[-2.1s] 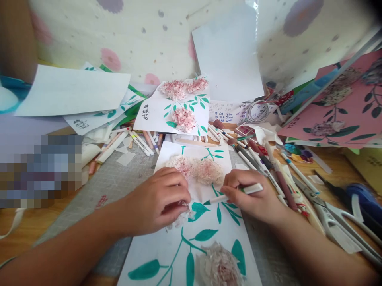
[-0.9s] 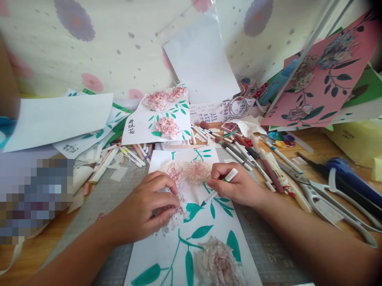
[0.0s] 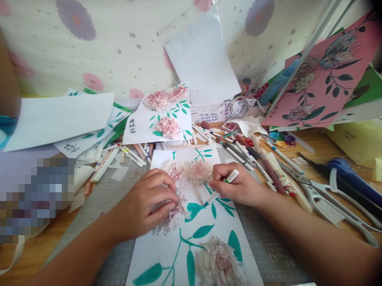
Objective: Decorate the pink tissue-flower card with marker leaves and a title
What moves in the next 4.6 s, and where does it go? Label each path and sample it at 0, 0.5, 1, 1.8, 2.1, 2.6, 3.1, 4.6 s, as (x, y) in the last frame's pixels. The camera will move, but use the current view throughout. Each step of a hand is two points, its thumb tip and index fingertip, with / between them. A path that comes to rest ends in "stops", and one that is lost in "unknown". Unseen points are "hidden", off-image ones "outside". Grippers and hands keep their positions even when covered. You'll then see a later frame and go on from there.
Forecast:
right hand: (209, 183)/(227, 189) (208, 182)/(224, 190) (205, 185)/(221, 191) (210, 186)/(227, 192) (207, 189)/(224, 197) (210, 187)/(226, 195) (207, 189)/(223, 198) (211, 186)/(228, 193)

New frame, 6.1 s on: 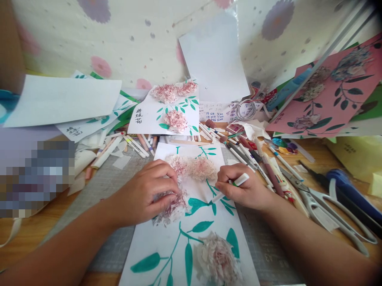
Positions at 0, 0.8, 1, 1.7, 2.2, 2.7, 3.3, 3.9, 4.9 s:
white-barrelled green marker: (229, 189) (228, 190) (228, 189) (225, 189) (223, 193) (218, 196) (228, 190) (228, 189) (235, 178)
right hand: (216, 184)/(233, 192) (216, 184)/(233, 192) (216, 183)/(233, 191) (213, 182)/(228, 192) (210, 189)/(227, 198) (207, 192)/(224, 201) (216, 184)/(231, 193) (216, 182)/(231, 191) (224, 169)/(232, 178)

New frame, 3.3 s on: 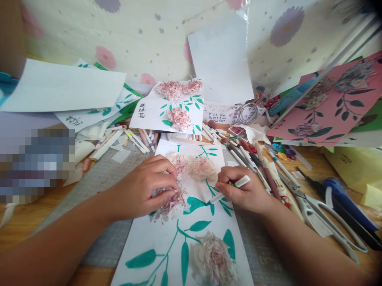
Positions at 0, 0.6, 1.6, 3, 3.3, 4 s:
white-barrelled green marker: (228, 191) (228, 190) (236, 179) (247, 153) (246, 154) (244, 152)
right hand: (217, 184)/(232, 193) (216, 182)/(231, 192) (226, 170)/(233, 179) (241, 147)/(236, 143) (239, 147)/(235, 142) (233, 147)/(232, 143)

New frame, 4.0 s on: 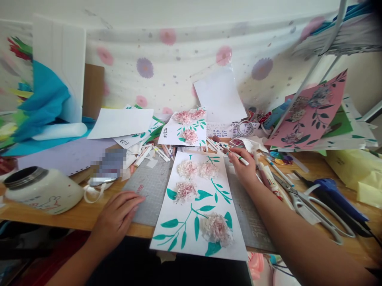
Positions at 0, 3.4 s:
white-barrelled green marker: (238, 156) (210, 221)
right hand: (229, 153)/(229, 151) (214, 220)/(214, 233)

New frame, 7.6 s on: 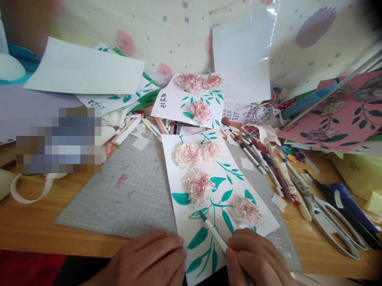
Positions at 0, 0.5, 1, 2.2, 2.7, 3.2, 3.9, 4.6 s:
white-barrelled green marker: (223, 245) (222, 246) (229, 246) (216, 250) (217, 252) (226, 249) (234, 249) (233, 254)
right hand: (237, 244)/(234, 271) (234, 241)/(235, 265) (218, 232)/(222, 240) (210, 238)/(209, 250) (216, 236)/(213, 253) (220, 232)/(218, 246) (221, 228)/(220, 242) (219, 233)/(218, 246)

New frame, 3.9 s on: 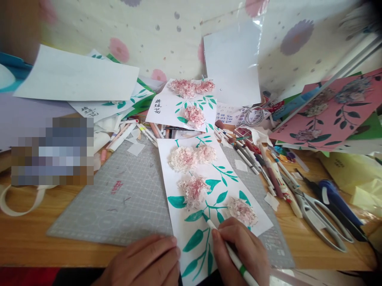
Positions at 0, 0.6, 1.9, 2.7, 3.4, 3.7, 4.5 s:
white-barrelled green marker: (230, 250) (228, 256) (300, 269) (232, 252) (234, 252) (231, 255) (225, 259)
right hand: (217, 231)/(216, 244) (215, 235)/(214, 249) (277, 257)/(271, 239) (211, 227)/(214, 245) (214, 225)/(217, 245) (213, 227)/(216, 248) (208, 230)/(208, 252)

